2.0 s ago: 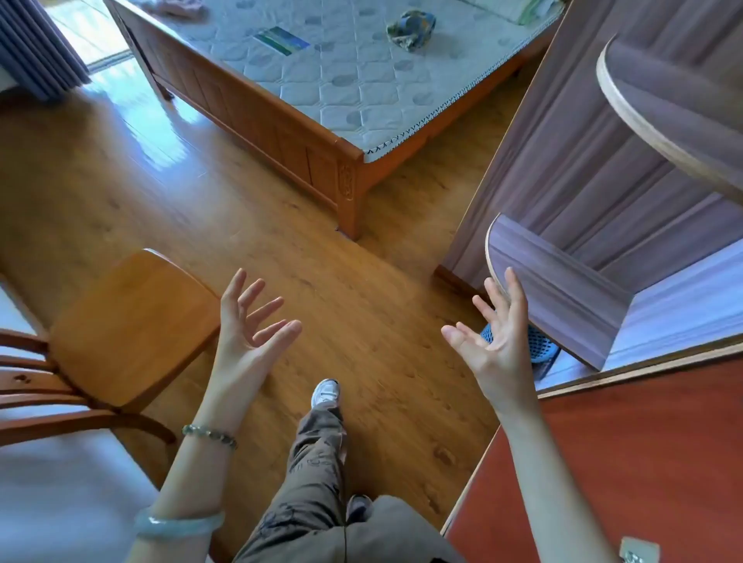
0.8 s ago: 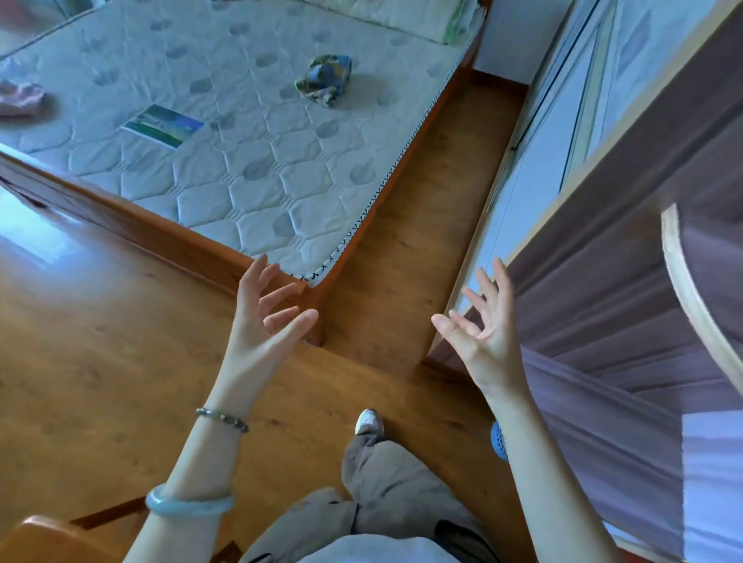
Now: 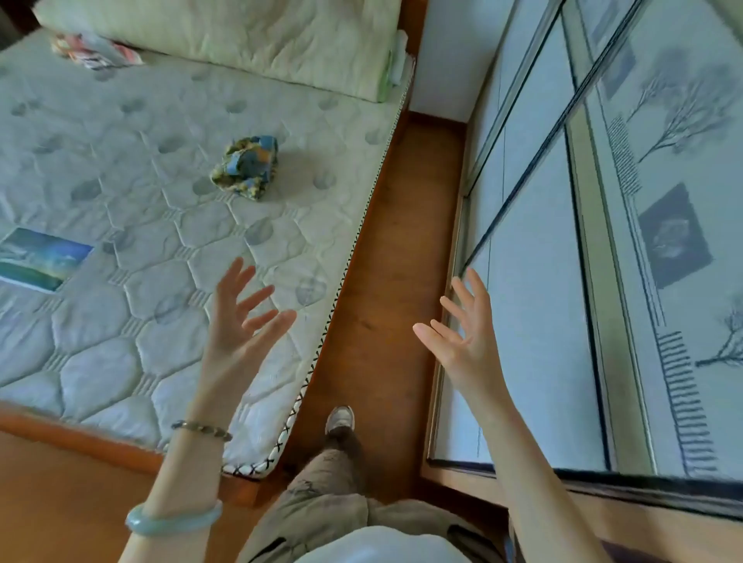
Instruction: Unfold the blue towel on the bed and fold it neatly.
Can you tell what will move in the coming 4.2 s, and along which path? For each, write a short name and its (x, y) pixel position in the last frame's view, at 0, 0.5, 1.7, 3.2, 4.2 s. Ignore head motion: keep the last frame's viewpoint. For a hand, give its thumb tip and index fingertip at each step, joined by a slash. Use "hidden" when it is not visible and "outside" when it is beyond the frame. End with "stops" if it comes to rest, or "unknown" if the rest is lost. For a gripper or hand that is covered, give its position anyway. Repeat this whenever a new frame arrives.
blue and yellow patterned towel: (246, 166) (246, 166) (246, 166) (248, 165) (249, 73)
left hand: (295, 316)/(247, 254) (327, 168)/(293, 137) (306, 47)/(271, 36) (257, 159)/(256, 157) (169, 69)/(164, 62)
right hand: (414, 325)/(463, 266) (406, 176)/(443, 132) (344, 31)/outside (277, 143)/(269, 147) (253, 41)/(251, 33)

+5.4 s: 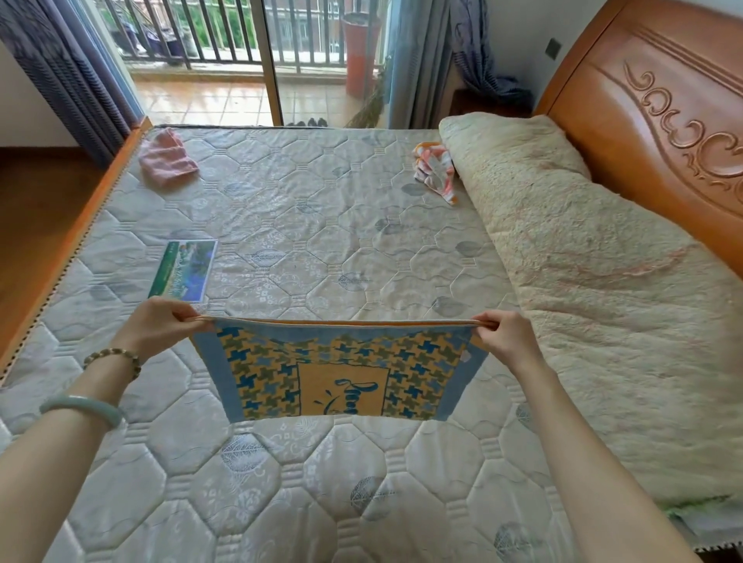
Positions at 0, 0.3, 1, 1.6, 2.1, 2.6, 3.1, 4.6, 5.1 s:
blue and yellow patterned towel: (341, 369) (340, 363) (337, 336) (347, 341) (347, 475) (347, 452) (350, 447) (347, 440) (347, 440)
left hand: (213, 327)/(201, 331) (198, 329)/(194, 334) (213, 287)/(212, 282) (215, 383)/(228, 374) outside (256, 444)/(254, 440) (259, 422)/(258, 422) (335, 453)/(328, 425) (274, 446)/(252, 431)
right hand: (479, 328)/(470, 322) (471, 321)/(470, 315) (477, 288)/(467, 286) (478, 366)/(474, 364) (491, 544)/(480, 542) (454, 430)/(450, 433) (446, 411)/(443, 411) (357, 448)/(356, 425) (403, 447)/(406, 415)

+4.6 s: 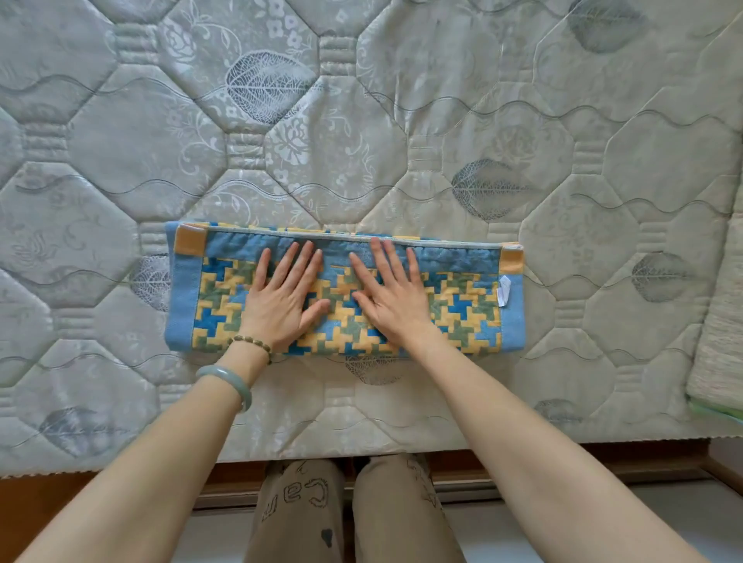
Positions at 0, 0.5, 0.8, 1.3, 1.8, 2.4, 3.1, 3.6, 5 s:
blue and yellow patterned towel: (345, 290) (345, 290) (345, 290) (345, 296) (365, 308) (401, 301) (408, 300) (408, 300) (396, 308)
left hand: (325, 300)/(313, 253) (220, 281)/(178, 252) (208, 274)/(166, 257) (186, 270)/(171, 279) (239, 280)/(225, 280) (371, 308)/(359, 282) (341, 348)/(341, 249) (307, 355)/(325, 251) (387, 326)/(384, 255)
right hand: (360, 292)/(361, 254) (436, 302)/(452, 255) (270, 302)/(266, 253) (284, 367)/(281, 326) (290, 306)/(295, 261) (362, 292)/(353, 291) (368, 301)/(374, 245) (366, 350)/(354, 261) (428, 355)/(437, 265)

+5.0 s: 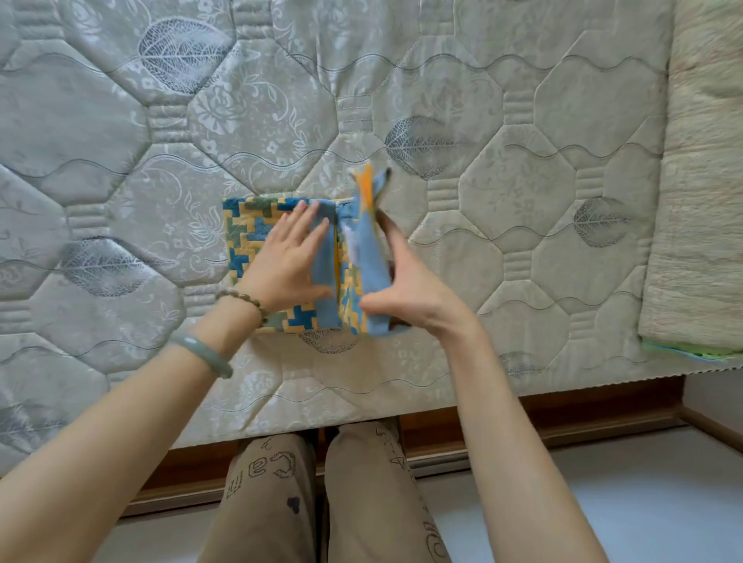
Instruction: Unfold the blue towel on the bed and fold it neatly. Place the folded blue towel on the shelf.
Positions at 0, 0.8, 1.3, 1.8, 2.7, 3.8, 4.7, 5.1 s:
blue and yellow patterned towel: (325, 261) (285, 264) (293, 264) (293, 263) (87, 419) hidden hidden hidden
left hand: (332, 289)/(322, 219) (227, 256)/(210, 227) (287, 277)/(262, 230) (270, 282)/(237, 244) outside/(6, 401) unknown
right hand: (358, 303)/(364, 216) (299, 243)/(303, 206) (299, 284)/(308, 243) (328, 264)/(350, 243) (144, 399)/(146, 358) unknown

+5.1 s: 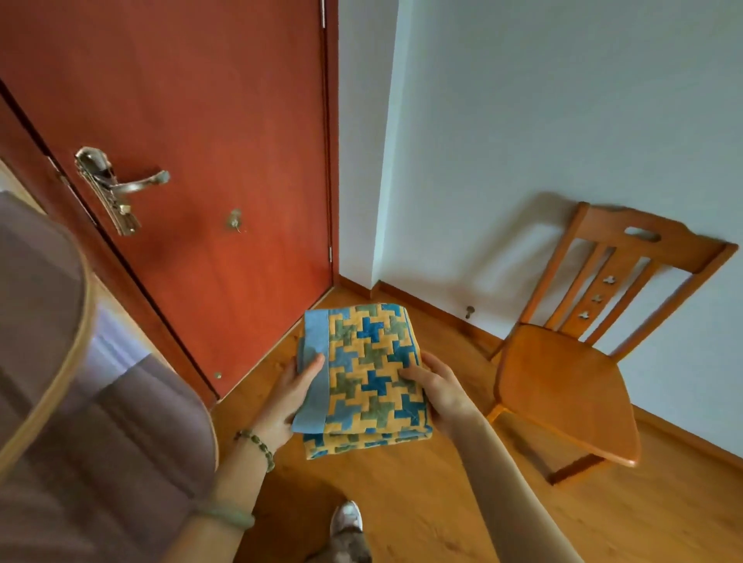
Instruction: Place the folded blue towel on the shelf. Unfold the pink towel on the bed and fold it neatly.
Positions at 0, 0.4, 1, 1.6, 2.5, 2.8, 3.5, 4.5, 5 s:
blue and yellow patterned towel: (365, 377) (323, 283) (266, 266) (194, 305) (191, 332) (165, 383) (105, 407) (119, 371) (119, 371)
left hand: (326, 356)/(332, 354) (293, 267)/(288, 277) (249, 280)/(236, 294) (184, 333)/(176, 349) (224, 343)/(195, 371) (191, 393)/(167, 421) (126, 411)/(113, 437) (273, 280)/(273, 335) (490, 275)/(603, 340)
right hand: (398, 372)/(402, 360) (349, 278)/(348, 274) (276, 249)/(261, 244) (194, 286)/(180, 286) (188, 322)/(176, 326) (158, 369)/(147, 374) (130, 388)/(107, 395) (259, 288)/(207, 307) (432, 324)/(413, 342)

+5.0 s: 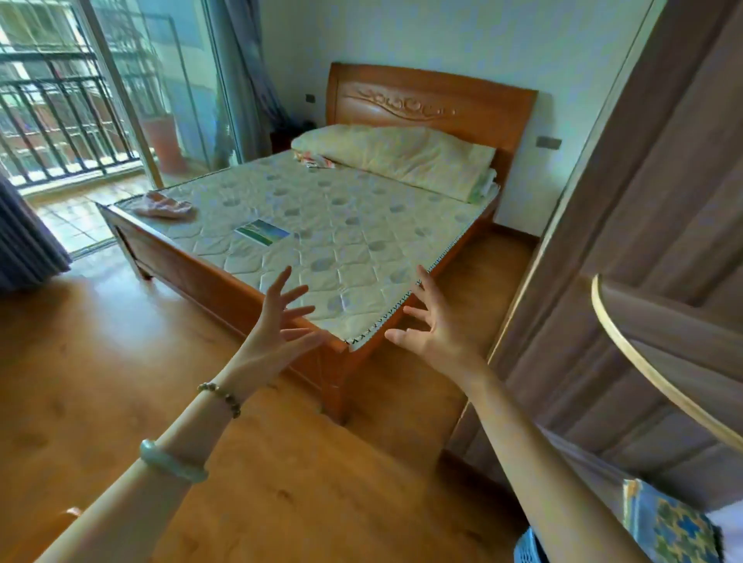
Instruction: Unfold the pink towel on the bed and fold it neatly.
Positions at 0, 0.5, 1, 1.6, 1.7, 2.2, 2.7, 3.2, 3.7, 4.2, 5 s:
left hand: (329, 339)/(293, 265) (172, 280)/(134, 228) (124, 195)/(79, 165) (24, 159)/outside (14, 153)/outside (11, 138)/outside (29, 125)/(17, 113) (54, 132)/(57, 117) (89, 144)/(99, 133) (135, 174)/(142, 172) (145, 194)/(142, 199)
right hand: (383, 333)/(417, 262) (220, 276)/(238, 214) (156, 196)/(159, 152) (81, 172)/(82, 138) (69, 165)/(69, 131) (52, 146)/(48, 111) (64, 133)/(69, 105) (84, 135)/(94, 117) (114, 141)/(118, 132) (167, 173)/(168, 172) (179, 207)/(179, 206)

